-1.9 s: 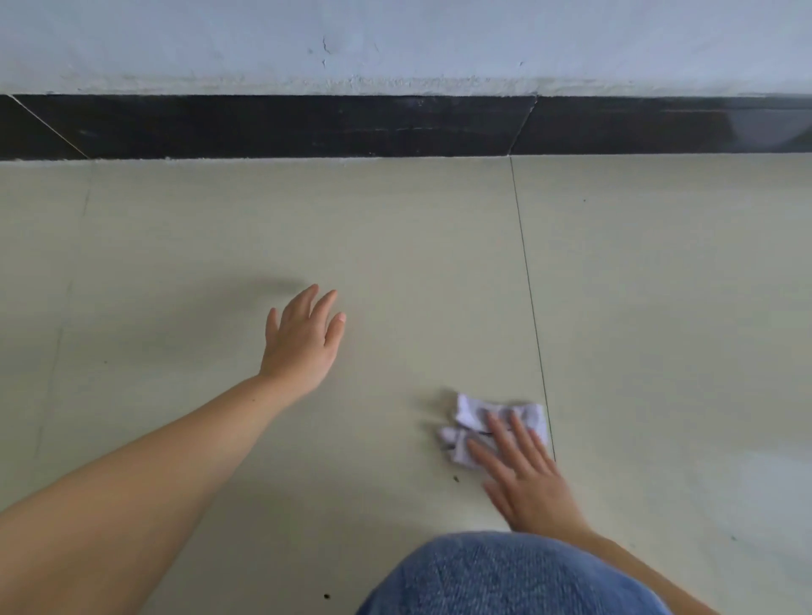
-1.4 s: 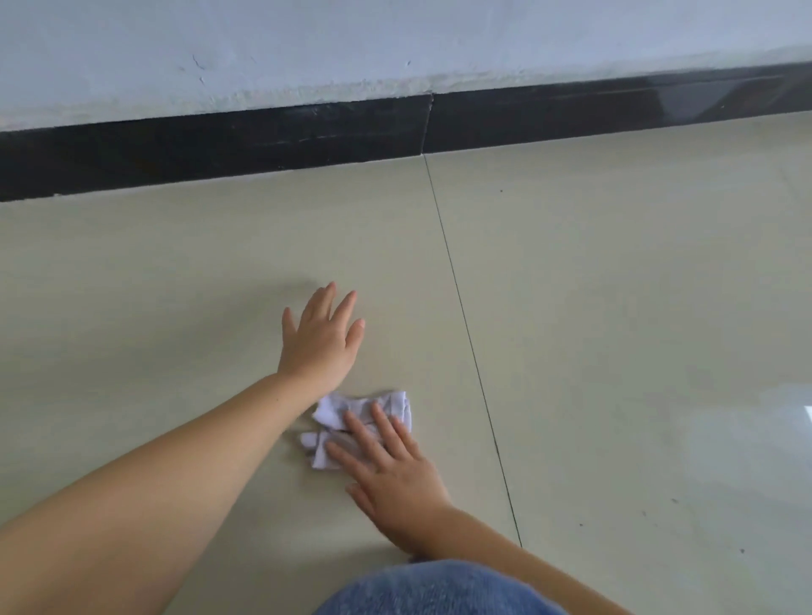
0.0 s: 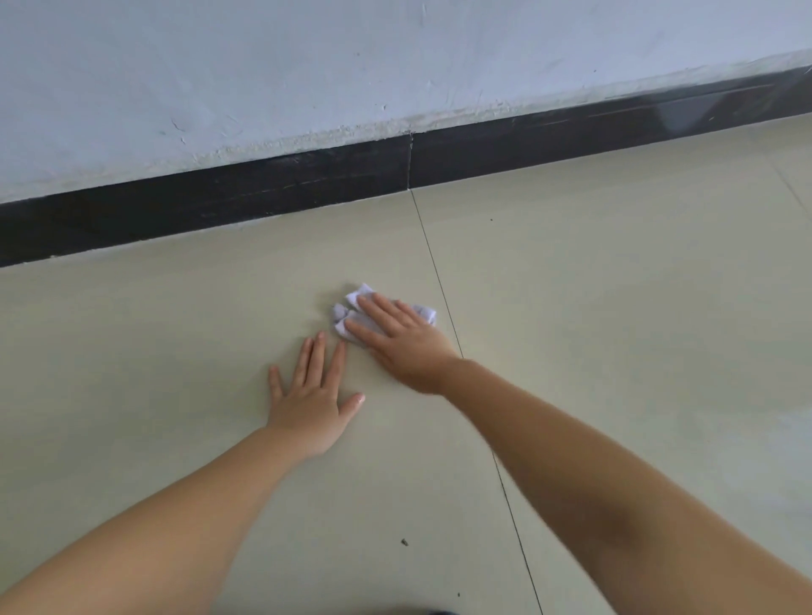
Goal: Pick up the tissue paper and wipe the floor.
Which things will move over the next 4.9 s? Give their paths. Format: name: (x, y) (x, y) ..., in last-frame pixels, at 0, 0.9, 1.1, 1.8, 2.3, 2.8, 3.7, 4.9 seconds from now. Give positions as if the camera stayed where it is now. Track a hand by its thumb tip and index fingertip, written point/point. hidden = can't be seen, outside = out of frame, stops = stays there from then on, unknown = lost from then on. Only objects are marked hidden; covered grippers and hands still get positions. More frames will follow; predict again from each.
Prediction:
crumpled white tissue paper: (378, 316) (526, 213) (542, 224) (558, 219) (421, 350) (401, 402) (414, 249) (647, 282)
left hand: (360, 389)/(338, 339) (356, 395)/(332, 341) (361, 402)/(334, 341) (366, 402)/(332, 336) (368, 408)/(337, 344) (352, 377)/(339, 338) (498, 375)/(458, 346) (469, 357)/(447, 335)
right hand: (374, 341)/(353, 314) (504, 228)/(506, 198) (507, 230)/(522, 205) (520, 228)/(539, 204) (413, 381)/(409, 341) (374, 430)/(384, 385) (422, 267)/(399, 242) (622, 302)/(623, 271)

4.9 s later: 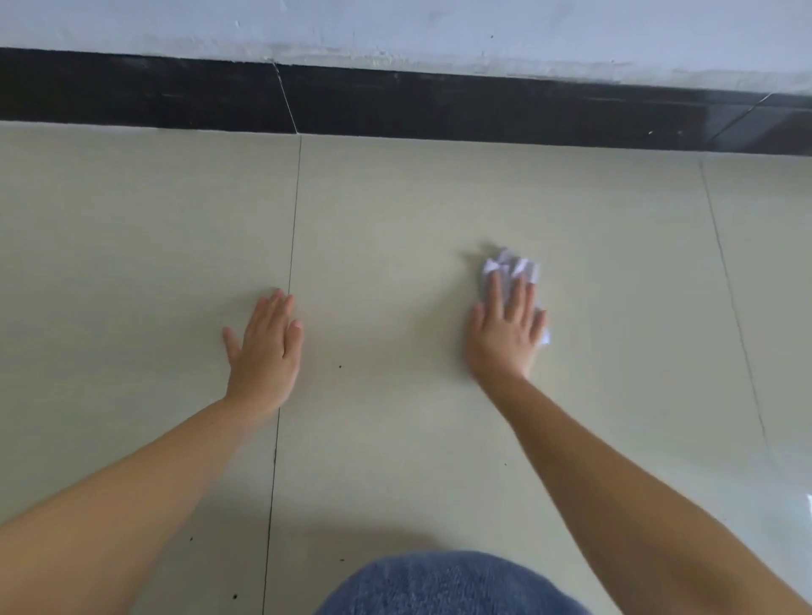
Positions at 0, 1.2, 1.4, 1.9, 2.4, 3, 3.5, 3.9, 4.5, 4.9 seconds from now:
crumpled white tissue paper: (514, 290) (552, 391) (750, 394) (641, 286) (393, 253) (467, 196) (749, 217) (546, 248) (522, 323) (725, 238)
left hand: (293, 318)/(288, 292) (386, 330)/(375, 290) (387, 332)/(375, 290) (390, 338)/(376, 294) (392, 344)/(367, 316) (494, 320)/(436, 241) (491, 321)/(435, 244) (496, 320)/(437, 246) (496, 312)/(438, 239) (484, 316)/(439, 240)
right hand: (480, 305)/(499, 274) (541, 424)/(533, 380) (710, 397)/(737, 376) (626, 320)/(622, 282) (377, 285)/(368, 250) (451, 215)/(446, 189) (713, 224)/(733, 206) (523, 268)/(528, 234) (486, 356)/(503, 308) (708, 264)/(712, 232)

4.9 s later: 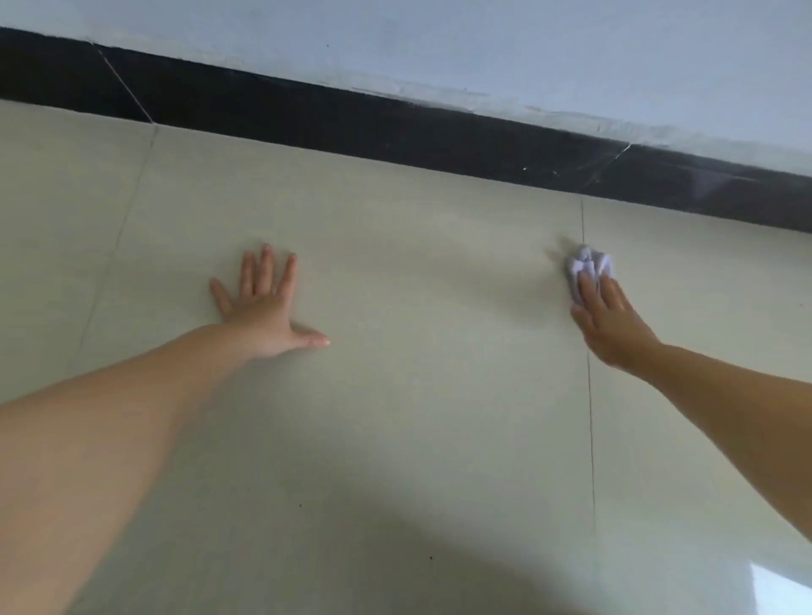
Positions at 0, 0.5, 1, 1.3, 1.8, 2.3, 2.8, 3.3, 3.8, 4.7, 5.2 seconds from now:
crumpled white tissue paper: (591, 275) (479, 422) (519, 369) (599, 307) (538, 269) (757, 276) (786, 307) (570, 335) (643, 335) (506, 458) (722, 408)
left hand: (329, 338)/(290, 253) (418, 341)/(406, 301) (450, 326)/(422, 290) (497, 339)/(485, 291) (526, 368)/(509, 318) (570, 385)/(542, 339) (565, 371)/(542, 320) (490, 345)/(480, 308) (484, 350)/(481, 315) stops
right hand: (571, 301)/(584, 268) (513, 454)/(475, 439) (520, 414)/(498, 375) (599, 336)/(575, 308) (529, 296)/(518, 262) (718, 271)/(734, 255) (755, 307)/(769, 285) (573, 363)/(549, 333) (610, 357)/(612, 323) (534, 513)/(486, 466) (708, 451)/(690, 385)

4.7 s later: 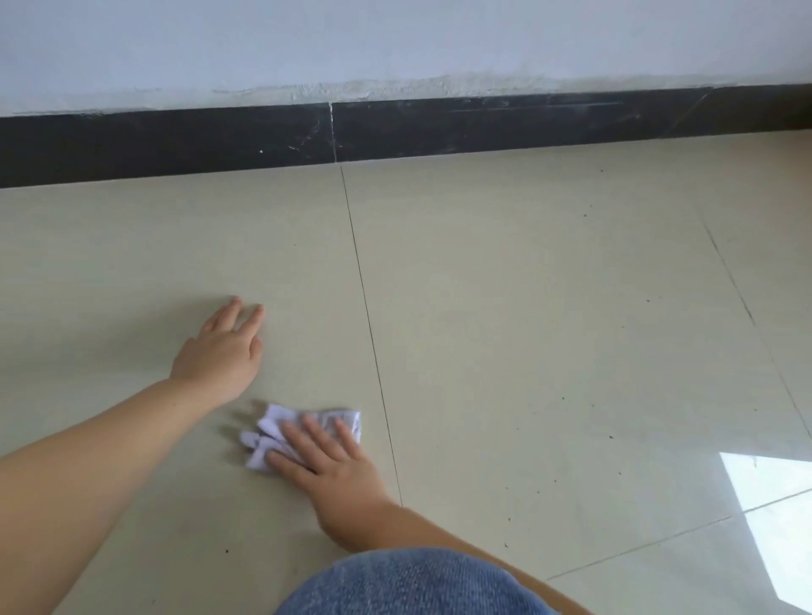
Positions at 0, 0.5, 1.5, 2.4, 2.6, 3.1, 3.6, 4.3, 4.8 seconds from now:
crumpled white tissue paper: (298, 437) (501, 332) (241, 326) (309, 421) (398, 366) (271, 155) hidden hidden hidden
left hand: (252, 334)/(257, 303) (252, 338)/(257, 306) (183, 368)/(176, 345) (148, 381)/(146, 345) (154, 381)/(153, 342) outside unknown
right hand: (325, 483)/(283, 451) (493, 375)/(477, 319) (262, 358)/(220, 339) (354, 439)/(296, 433) (444, 406)/(391, 369) (367, 219)/(271, 145) unknown

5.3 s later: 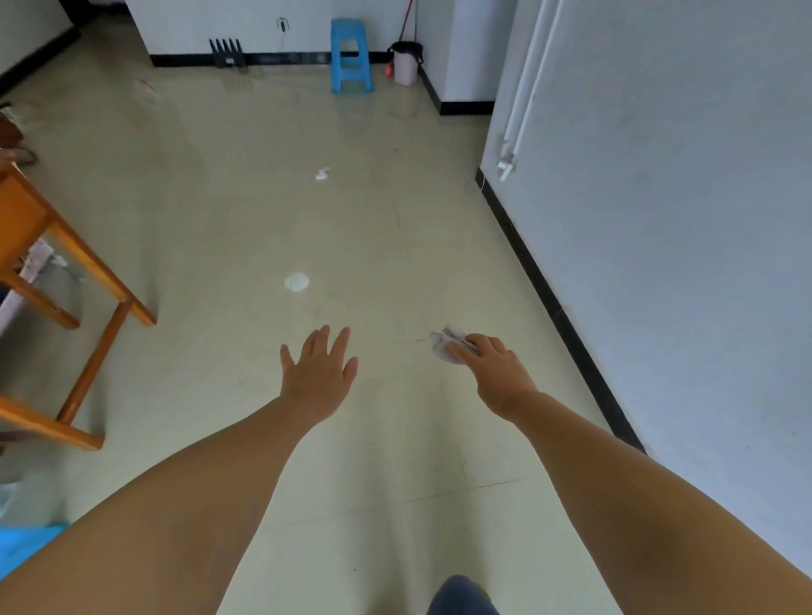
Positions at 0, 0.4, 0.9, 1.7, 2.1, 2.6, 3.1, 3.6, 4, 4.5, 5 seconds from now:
crumpled white tissue paper: (452, 344) (417, 261) (378, 161) (376, 69) (375, 42) (375, 15) (376, 2) outside outside (353, 8) (348, 31)
left hand: (352, 354)/(344, 324) (344, 273)/(338, 252) (325, 168)/(319, 155) (341, 73)/(338, 66) (344, 48)/(341, 43) (345, 13)/(343, 9) outside outside outside (343, 8)/(342, 12) (339, 34)/(337, 32)
right hand: (487, 371)/(447, 335) (448, 279)/(414, 255) (404, 170)/(374, 155) (391, 74)/(374, 65) (390, 46)/(373, 39) (386, 19)/(374, 13) (385, 4)/outside outside outside (361, 9)/(352, 9) (352, 36)/(346, 31)

